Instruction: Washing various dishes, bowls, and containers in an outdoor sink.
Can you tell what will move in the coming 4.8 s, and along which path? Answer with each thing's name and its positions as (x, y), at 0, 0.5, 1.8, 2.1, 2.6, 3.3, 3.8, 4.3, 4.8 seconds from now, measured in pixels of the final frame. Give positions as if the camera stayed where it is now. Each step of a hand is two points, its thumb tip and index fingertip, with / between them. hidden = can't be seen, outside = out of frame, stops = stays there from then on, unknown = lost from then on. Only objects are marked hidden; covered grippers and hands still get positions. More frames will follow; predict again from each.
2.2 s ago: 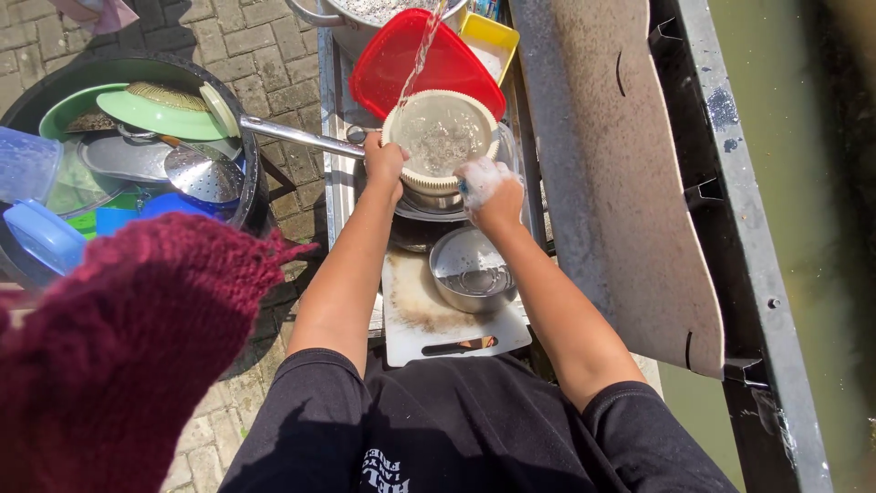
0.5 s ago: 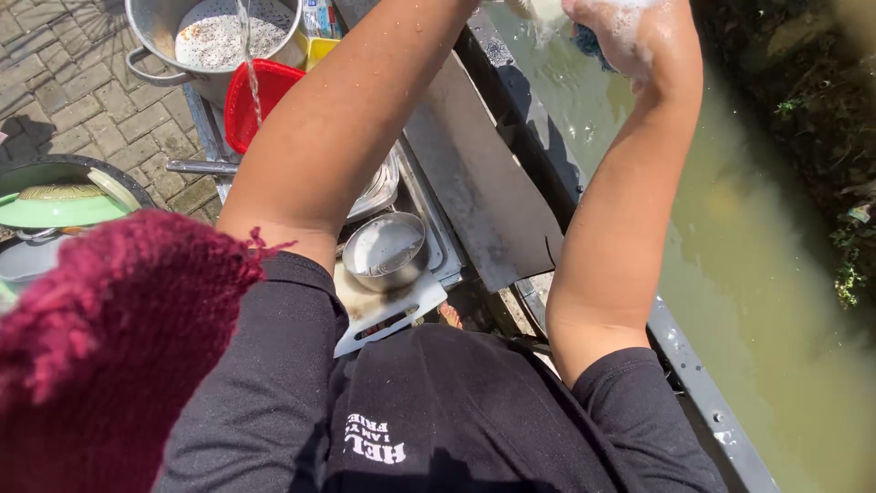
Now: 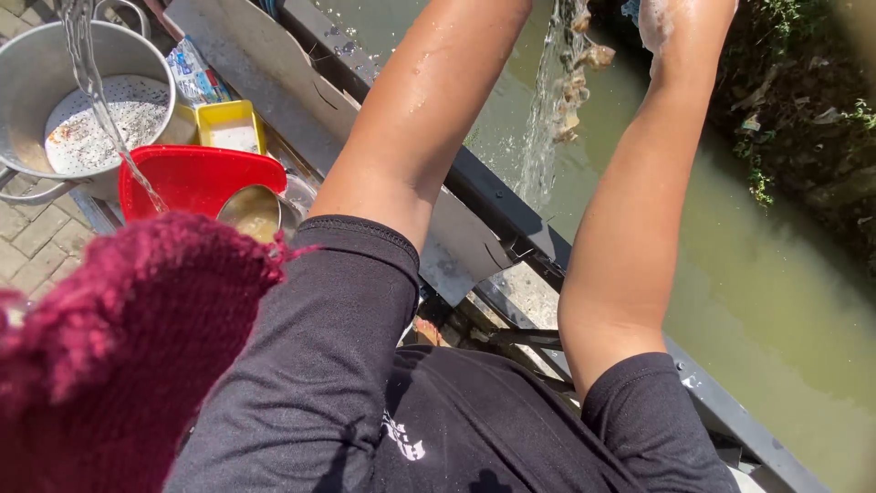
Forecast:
cream plastic bowl with toothed rim: (375, 17) (366, 32) (205, 181) (221, 187) (234, 180) (210, 195) (238, 188) (254, 202) (240, 204)
blue mesh scrubber: (634, 11) outside hidden (226, 52) hidden hidden (275, 196) (292, 234) hidden
right hand: (584, 21)/(583, 16) outside (250, 110)/(237, 105) (230, 42)/(227, 37) (250, 222)/(244, 206) (191, 228)/(186, 210) (251, 224)/(252, 217) (259, 228)/(253, 220) (268, 208)/(242, 199)

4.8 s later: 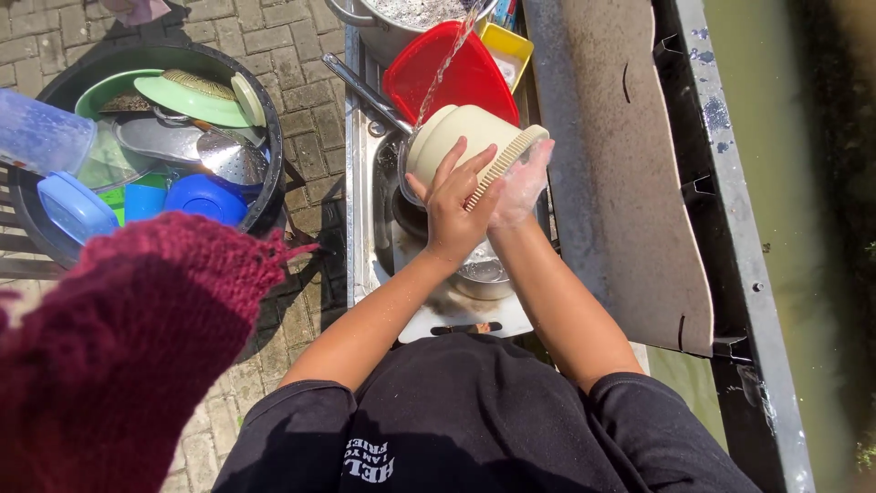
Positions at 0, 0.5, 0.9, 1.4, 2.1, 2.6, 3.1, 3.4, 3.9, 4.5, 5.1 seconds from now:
cream plastic bowl with toothed rim: (472, 153) (521, 146) (525, 145) (495, 129) (482, 156) (488, 125) (492, 163) (476, 179) (470, 145) (464, 189) (443, 150)
blue mesh scrubber: hidden hidden hidden hidden (521, 93) (474, 168) (490, 147) (499, 135) (499, 190) (523, 137) (524, 154)
left hand: (500, 180)/(494, 171) (539, 163)/(503, 181) (524, 216)/(495, 213) (426, 139)/(454, 127) (472, 153)/(482, 138) (433, 137)/(453, 124) (436, 152)/(449, 142) (468, 184)/(473, 163) (410, 153)/(422, 145) (424, 172)/(438, 161) (402, 152)/(411, 136)
right hand: (484, 171)/(459, 143) (479, 175)/(495, 138) (620, 135)/(551, 108) (544, 155)/(516, 150) (483, 107)/(490, 97) (460, 183)/(461, 158) (528, 116)/(509, 118) (480, 141)/(487, 127) (477, 184)/(492, 175) (494, 143)/(505, 135) (510, 175)/(523, 155)

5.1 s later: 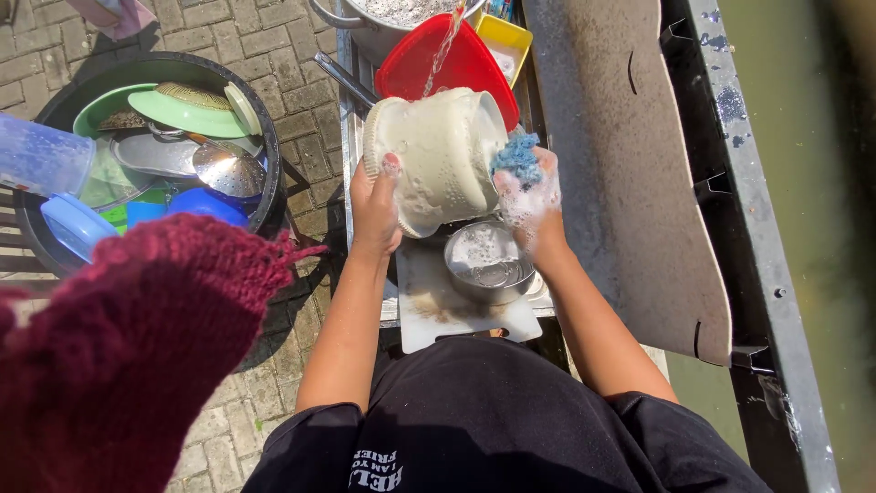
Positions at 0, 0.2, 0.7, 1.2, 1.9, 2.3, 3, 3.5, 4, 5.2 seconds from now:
cream plastic bowl with toothed rim: (435, 159) (460, 177) (460, 121) (471, 102) (440, 106) (430, 112) (473, 98) (471, 94) (470, 83) (456, 92)
blue mesh scrubber: (516, 159) (536, 162) (568, 111) (569, 127) (479, 17) (460, 7) stops
left hand: (394, 162)/(403, 146) (422, 172)/(424, 153) (457, 64)/(457, 70) (453, 43)/(450, 51) (400, 70)/(406, 70) (402, 69)/(405, 66) (416, 53)/(406, 50) (419, 14)/(419, 14) (423, 18)/(436, 0) (418, 21)/(424, 37)
right hand: (504, 181)/(517, 159) (518, 167)/(532, 150) (559, 100)/(573, 87) (566, 122)/(574, 112) (484, 16)/(504, 7) (409, 4)/(415, 17) (432, 25)/(440, 32) (434, 35)/(434, 20) (428, 15)/(435, 4) (438, 12)/(432, 17)

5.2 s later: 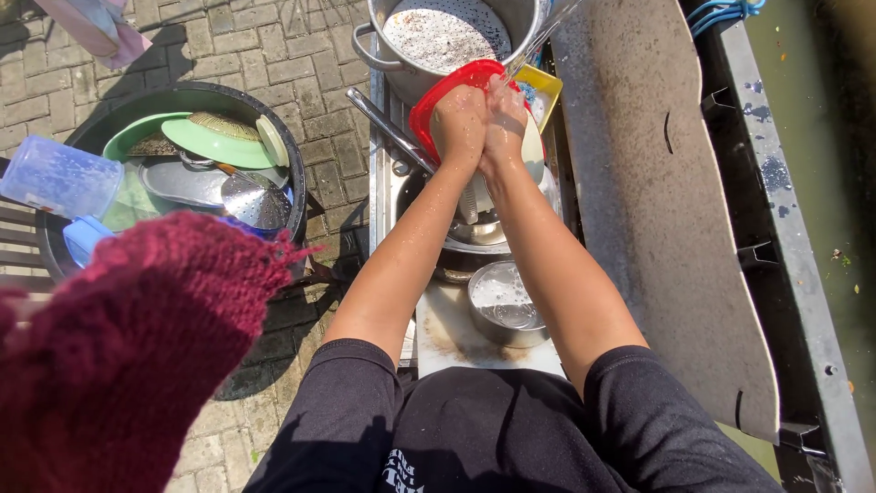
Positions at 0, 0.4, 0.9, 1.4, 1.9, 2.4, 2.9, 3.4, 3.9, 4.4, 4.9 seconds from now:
cream plastic bowl with toothed rim: (504, 153) (490, 162) (483, 163) (473, 165) (456, 164) (468, 175) (470, 153) (472, 157) (472, 171) (471, 173) (479, 169)
left hand: (474, 88)/(476, 101) (458, 127)/(451, 130) (439, 135)/(448, 141) (410, 149)/(426, 154) (403, 146)/(416, 152) (423, 132)/(432, 140) (429, 130)/(437, 144) (437, 126)/(446, 138) (455, 119)/(449, 139) (476, 131)/(467, 132) (483, 131)/(467, 125)
right hand: (494, 81)/(489, 86) (466, 111)/(461, 107) (492, 63)/(495, 79) (488, 80)/(484, 89) (511, 92)/(507, 98) (450, 140)/(444, 122) (475, 68)/(478, 75) (473, 83)/(470, 82) (478, 122)/(471, 111) (489, 61)/(490, 47) (481, 78)/(486, 69)

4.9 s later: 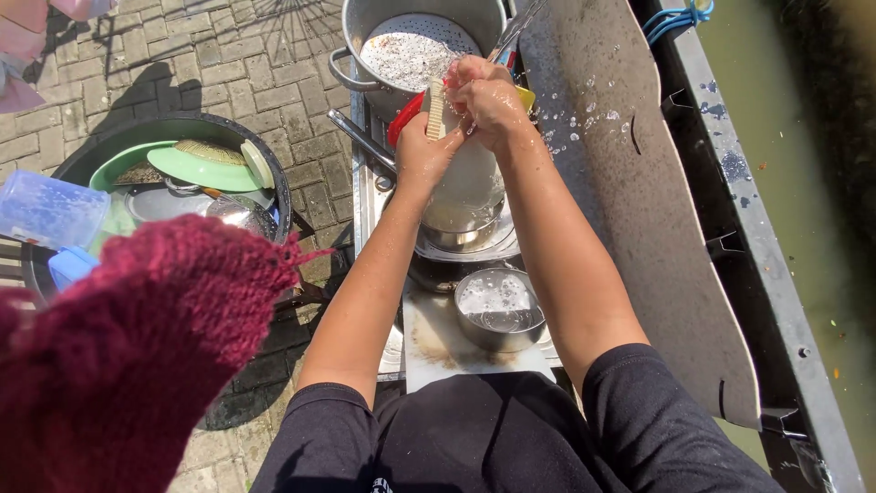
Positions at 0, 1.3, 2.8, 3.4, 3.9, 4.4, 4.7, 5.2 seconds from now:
cream plastic bowl with toothed rim: (465, 164) (471, 152) (458, 134) (506, 140) (492, 159) (468, 101) (486, 92) (471, 95)
left hand: (465, 127)/(450, 123) (446, 116)/(448, 120) (474, 101)/(474, 72) (487, 99)/(485, 83) (477, 111)/(479, 92) (506, 144)/(414, 69) (462, 117)/(410, 82) (453, 102)/(417, 90)
right hand: (460, 79)/(464, 70) (473, 79)/(462, 73) (490, 92)/(492, 86) (567, 121)/(542, 117) (554, 136)/(528, 130) (527, 67)/(489, 71) (446, 51)/(426, 72) (481, 27)/(470, 49)

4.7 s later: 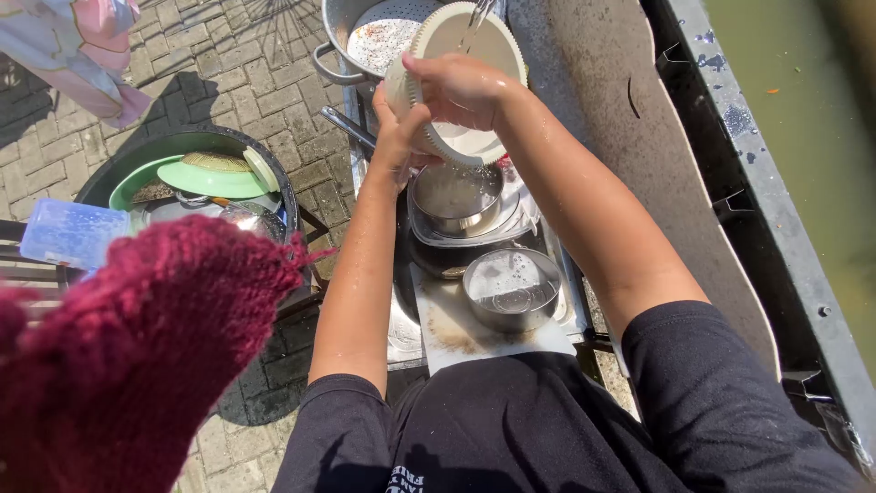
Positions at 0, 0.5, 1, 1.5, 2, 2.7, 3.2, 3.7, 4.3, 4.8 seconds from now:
cream plastic bowl with toothed rim: (460, 85) (447, 89) (464, 102) (460, 86) (461, 96) (460, 101) (398, 68) (386, 58) (459, 83) (453, 120)
left hand: (434, 113)/(384, 81) (423, 98)/(392, 89) (428, 107)/(403, 96) (429, 107)/(399, 90) (424, 111)/(396, 93) (421, 117)/(399, 109) (434, 103)/(336, 28) (437, 106)/(325, 30) (431, 97)/(390, 72) (434, 127)/(407, 91)
right hand: (414, 46)/(398, 69) (454, 17)/(445, 41) (433, 55)/(434, 52) (454, 14)/(452, 42) (474, 30)/(453, 52) (436, 54)/(440, 64) (474, 59)/(469, 91) (436, 69)/(409, 73) (419, 133)/(425, 137) (449, 143)/(455, 137)

